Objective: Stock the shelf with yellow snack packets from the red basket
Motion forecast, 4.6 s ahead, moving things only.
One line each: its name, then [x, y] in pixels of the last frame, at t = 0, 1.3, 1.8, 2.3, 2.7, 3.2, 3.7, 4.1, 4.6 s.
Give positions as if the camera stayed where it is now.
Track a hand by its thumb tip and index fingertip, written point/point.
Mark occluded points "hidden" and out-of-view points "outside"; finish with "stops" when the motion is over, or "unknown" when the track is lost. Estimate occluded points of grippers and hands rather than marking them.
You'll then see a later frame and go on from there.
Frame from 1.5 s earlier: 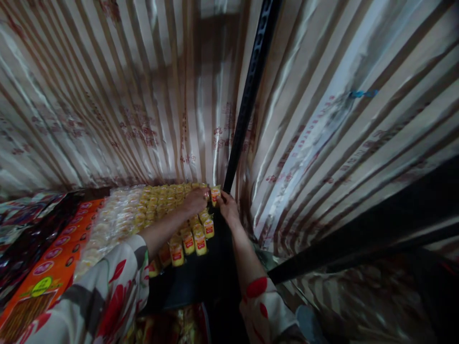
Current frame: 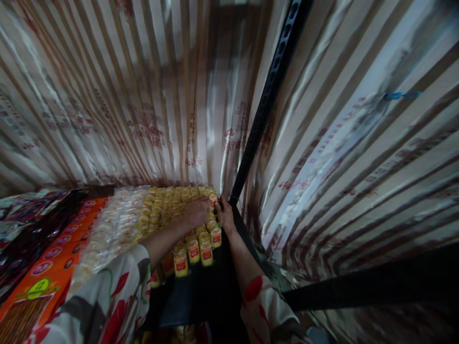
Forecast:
yellow snack packet: hidden hidden hidden hidden outside [229, 260] [226, 204] [219, 208] [216, 208]
left hand: [207, 207]/[212, 211] outside unknown
right hand: [216, 203]/[218, 196] outside outside outside outside [226, 274]/[232, 251] [225, 211]/[230, 202] [220, 214]/[221, 206] [220, 215]/[219, 205]

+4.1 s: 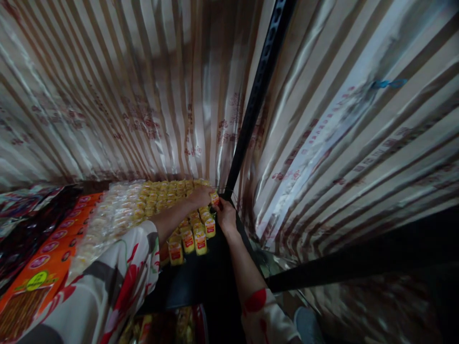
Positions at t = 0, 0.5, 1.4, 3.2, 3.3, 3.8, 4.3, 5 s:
yellow snack packet: hidden hidden hidden hidden hidden [176, 310] [218, 260] [219, 204]
left hand: [208, 197]/[215, 196] [206, 196]/[212, 196] [205, 199]/[211, 197] outside/[179, 342] outside/[178, 343] [178, 327]/[179, 323] [216, 275]/[217, 258] [201, 207]/[207, 200]
right hand: [215, 205]/[216, 197] [216, 206]/[214, 197] [214, 207]/[215, 195] outside outside/[172, 341] [182, 343]/[184, 312] [217, 281]/[220, 259] [218, 212]/[222, 203]

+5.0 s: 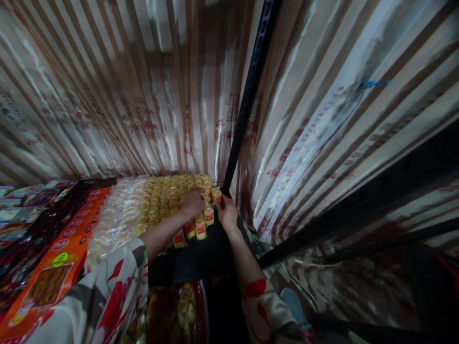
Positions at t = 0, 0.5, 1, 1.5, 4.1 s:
yellow snack packet: [217, 196] [213, 196] [211, 197] [212, 197] [202, 201]
right hand: [217, 203]/[221, 195] [216, 205]/[215, 196] [215, 205]/[212, 196] [215, 206]/[216, 196] [183, 292]/[187, 277]

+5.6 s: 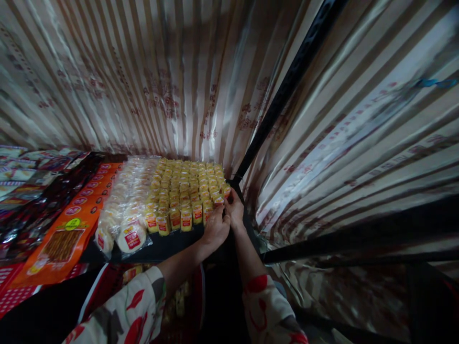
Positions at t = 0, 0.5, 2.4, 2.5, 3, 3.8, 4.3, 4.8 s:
yellow snack packet: hidden hidden hidden hidden [190, 285] [220, 240] [235, 201] [228, 199]
left hand: [226, 217]/[223, 206] [225, 218]/[226, 209] [164, 305]/[175, 297] [162, 304]/[174, 301] [179, 286]/[186, 274] [222, 232]/[224, 226] [228, 218]/[232, 204] [224, 223]/[230, 211]
right hand: [224, 196]/[229, 187] [225, 197]/[226, 192] [168, 299]/[165, 301] [170, 298]/[167, 299] [196, 266]/[189, 273] [220, 251]/[224, 236] [233, 206]/[239, 201] [230, 203]/[230, 200]

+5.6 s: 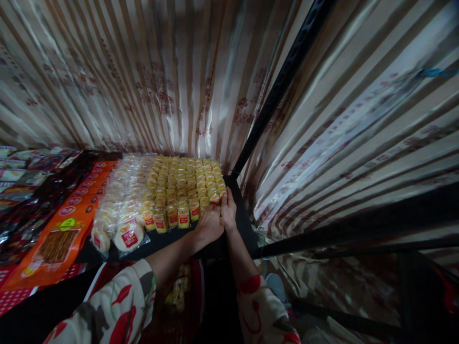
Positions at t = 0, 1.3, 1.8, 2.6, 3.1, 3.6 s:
yellow snack packet: hidden hidden hidden [156, 295] [191, 249] hidden
left hand: [220, 219]/[223, 212] [165, 300]/[172, 296] unknown
right hand: [226, 194]/[226, 187] [169, 282]/[164, 276] [155, 310]/[153, 310] [165, 297]/[165, 293] [192, 261]/[195, 240] unknown

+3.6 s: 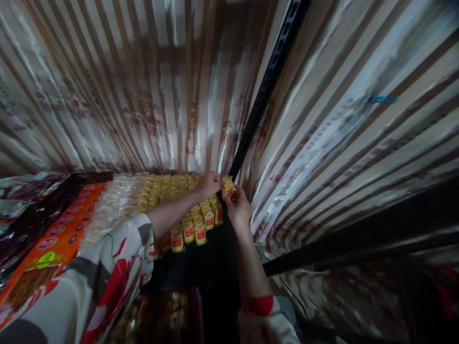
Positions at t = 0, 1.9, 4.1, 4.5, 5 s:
yellow snack packet: hidden hidden [141, 323] [147, 324] [202, 249]
left hand: [219, 184]/[221, 179] [214, 208]/[221, 209] [132, 328]/[134, 322] [137, 322]/[146, 311] [199, 241]/[205, 231]

